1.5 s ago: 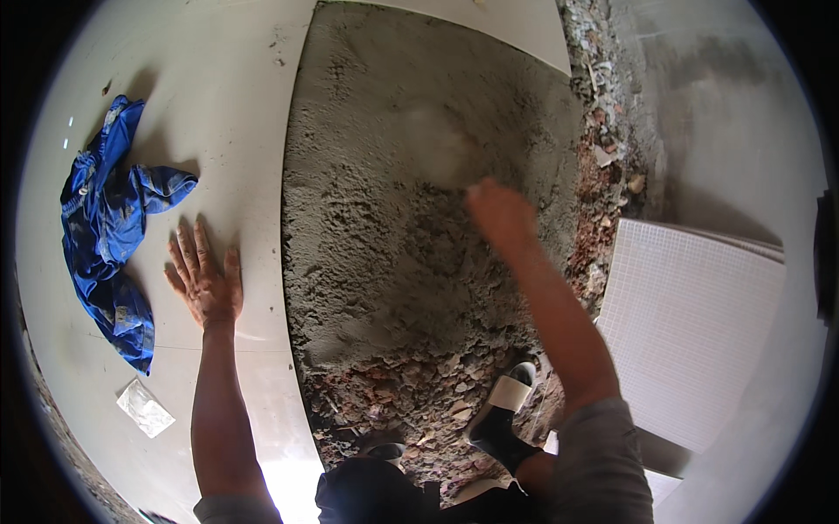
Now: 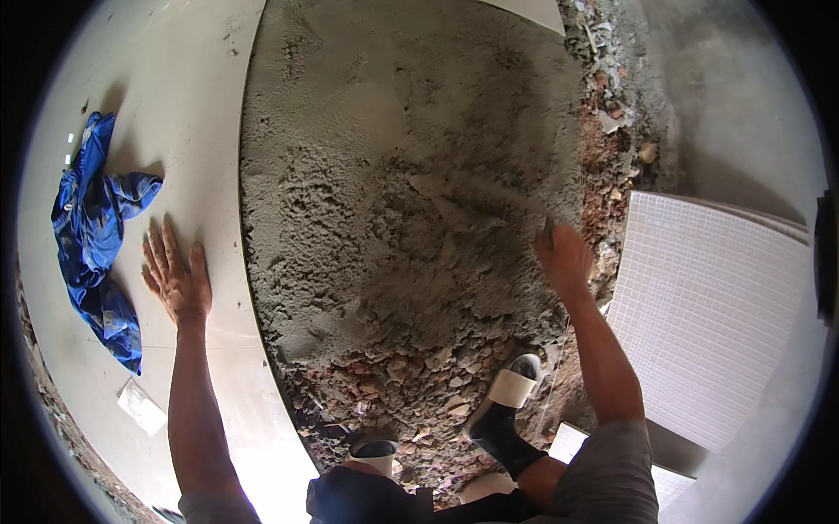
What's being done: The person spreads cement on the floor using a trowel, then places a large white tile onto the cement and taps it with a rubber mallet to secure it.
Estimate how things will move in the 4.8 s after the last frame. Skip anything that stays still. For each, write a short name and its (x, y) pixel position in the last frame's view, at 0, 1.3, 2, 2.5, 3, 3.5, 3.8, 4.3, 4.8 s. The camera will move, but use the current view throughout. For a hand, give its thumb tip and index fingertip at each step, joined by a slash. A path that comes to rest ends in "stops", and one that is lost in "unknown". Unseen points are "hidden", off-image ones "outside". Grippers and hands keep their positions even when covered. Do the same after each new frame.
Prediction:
pointed steel trowel with wooden handle: (496, 208) (456, 197) (490, 279) (431, 314) (411, 344) (388, 336) (368, 309) (461, 321) (544, 370)
right hand: (541, 233)/(552, 237) (494, 240)/(507, 234) (519, 301)/(535, 300) (460, 373)/(473, 366) (440, 380)/(450, 372) (377, 403)/(398, 382) (366, 379)/(380, 362) (450, 374)/(457, 359) (532, 388)/(518, 386)

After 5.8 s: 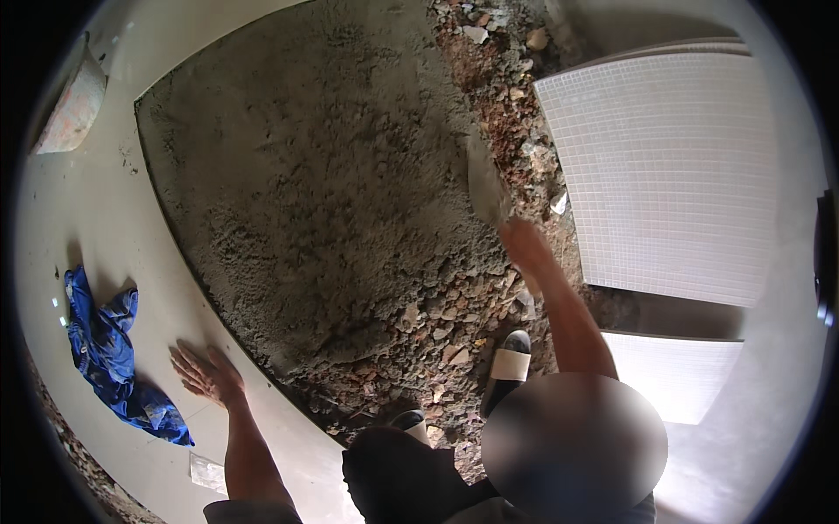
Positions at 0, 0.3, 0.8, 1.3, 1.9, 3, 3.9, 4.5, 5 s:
pointed steel trowel with wooden handle: (488, 190) (499, 191) (451, 134) (394, 147) (351, 131) (373, 384) (422, 313) (226, 91) (222, 42)
left hand: (207, 347)/(176, 345) (209, 342)/(177, 342) (211, 343)/(178, 342) (214, 344)/(180, 341) (217, 343)/(180, 340) (254, 378)/(220, 373) (218, 358)/(194, 353) unknown
right hand: (502, 225)/(508, 239) (512, 237)/(522, 245) (438, 156)/(433, 164) (426, 176)/(432, 182) (391, 165)/(404, 158) (419, 394)/(410, 377) (442, 365)/(454, 341) (260, 98)/(272, 70) (260, 42)/(270, 24)

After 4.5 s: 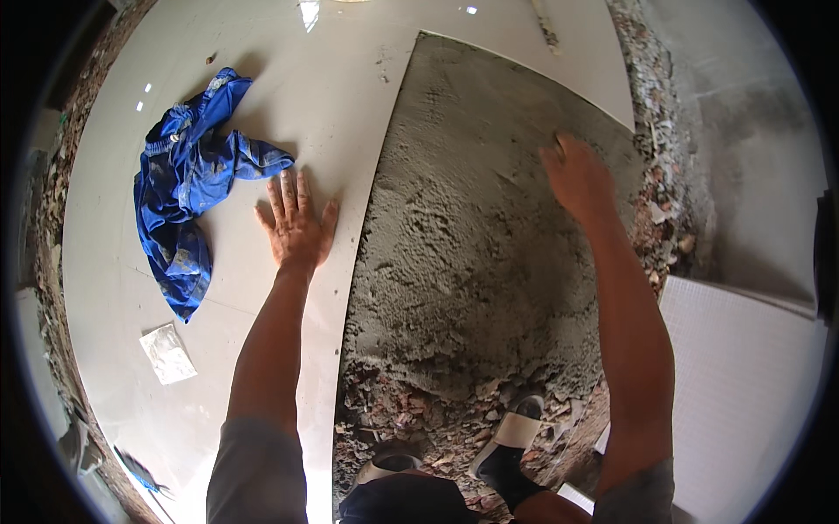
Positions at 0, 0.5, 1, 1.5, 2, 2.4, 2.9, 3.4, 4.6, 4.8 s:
pointed steel trowel with wooden handle: (524, 119) (515, 73) (661, 166) (481, 60) (430, 227) (396, 404) (487, 339) (584, 374) (524, 405) (513, 389)
right hand: (549, 155)/(562, 141) (544, 101)/(553, 93) (667, 193)/(673, 188) (505, 85)/(517, 76) (452, 285)/(462, 269) (429, 461)/(438, 443) (477, 417)/(482, 403) (570, 422)/(566, 424) (516, 453)/(528, 452) (517, 452)/(530, 447)

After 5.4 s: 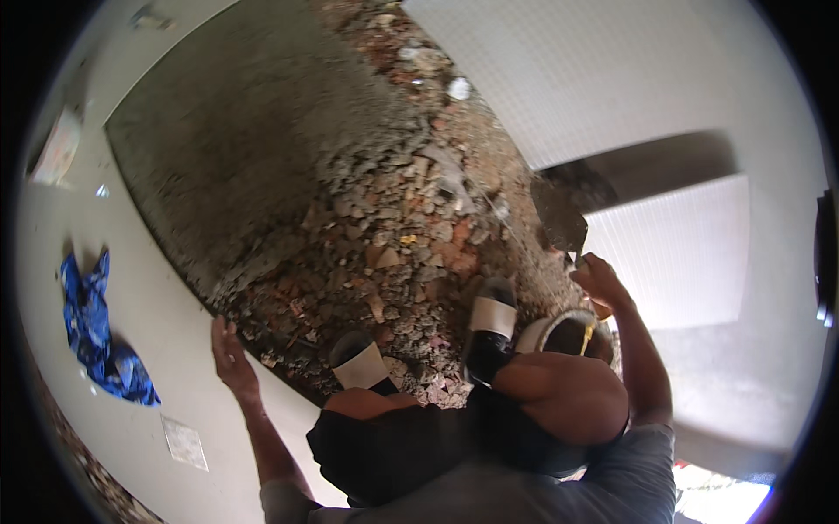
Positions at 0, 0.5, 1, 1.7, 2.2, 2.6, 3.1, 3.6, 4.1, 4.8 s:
pointed steel trowel with wooden handle: (562, 224) (660, 362) (581, 357) (581, 357) (581, 357) (581, 357) (581, 357) hidden hidden hidden
large white square tile: (590, 65) (590, 65) (590, 65) (588, 38) (581, 53) (572, 35) outside (471, 44) (353, 111) (257, 123)
left hand: (227, 339)/(215, 324) (247, 250)/(244, 228) (235, 254)/(242, 246) (288, 196)/(286, 189) (276, 193)/(276, 187) (357, 120)/(356, 119) (737, 118)/(664, 91) (673, 155)/(648, 164) outside (43, 312)/(63, 325)
right hand: (570, 276)/(578, 273) (671, 401)/(671, 393) (711, 175)/(719, 171) (715, 93)/(732, 96) (721, 101)/(744, 121) (729, 116)/(742, 128) (719, 175)/(722, 177) (680, 186)/(648, 195) (525, 134)/(520, 150) (558, 127)/(547, 154)

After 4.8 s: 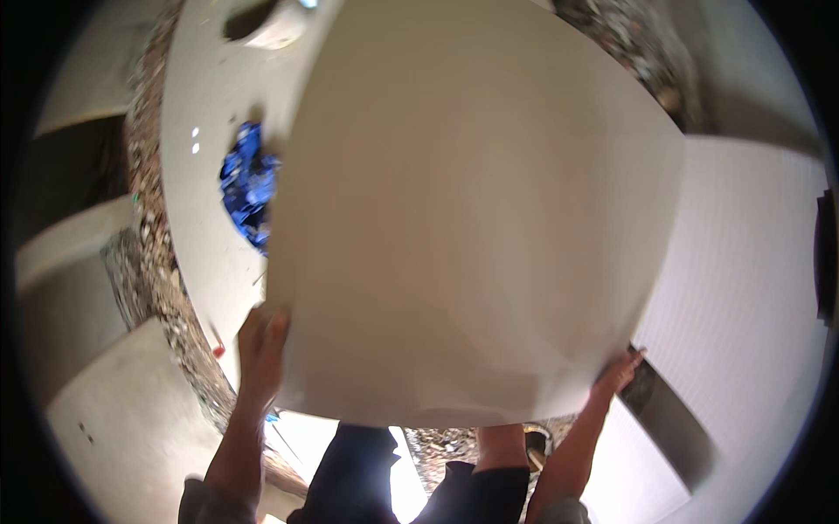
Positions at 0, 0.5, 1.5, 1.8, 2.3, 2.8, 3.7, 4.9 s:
large white square tile: (465, 216) (481, 158) (455, 123) (454, 126) (457, 126) (464, 127) stops
left hand: (282, 318)/(288, 313) (361, 209)/(366, 230) (336, 170)/(352, 191) (338, 171)/(353, 189) (333, 174)/(347, 193) (329, 175)/(344, 194) (327, 176)/(329, 192) (333, 176)/(336, 188)
right hand: (641, 348)/(624, 349) (657, 239)/(640, 256) (617, 176)/(638, 163) (619, 168)/(636, 162) (608, 162)/(606, 180) (606, 157)/(595, 180) (595, 154)/(587, 174) (585, 159)/(581, 175)

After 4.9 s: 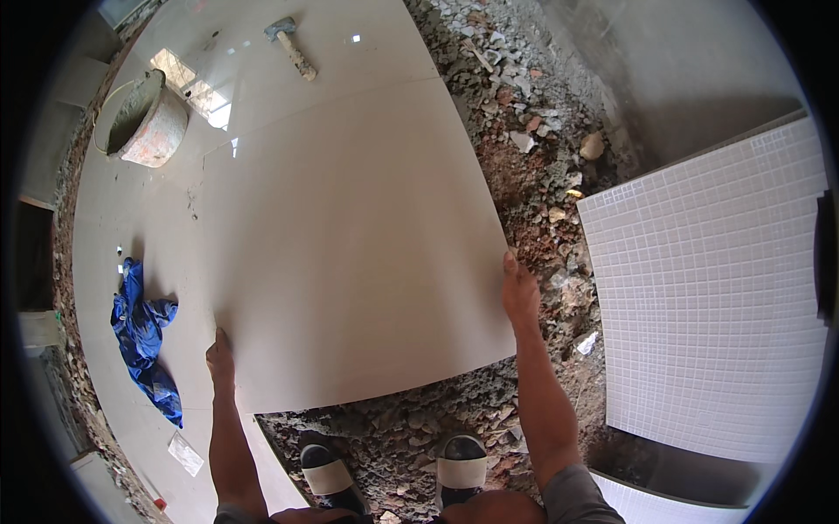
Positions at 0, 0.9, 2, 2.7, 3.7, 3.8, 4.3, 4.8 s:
large white square tile: (357, 242) (360, 248) (344, 231) (348, 234) (348, 238) stops
left hand: (218, 329)/(227, 341) (219, 342)/(228, 356) (322, 263)/(289, 239) (310, 267)/(282, 241) (250, 266)/(208, 249) (251, 263)/(209, 248) (247, 255)/(209, 243) (247, 361)/(225, 339)
right hand: (509, 256)/(507, 276) (505, 260)/(509, 274) (410, 195)/(433, 163) (406, 173)/(431, 141) (428, 99)/(471, 82) (435, 105)/(472, 80) (527, 330)/(549, 314) (521, 351)/(537, 336)

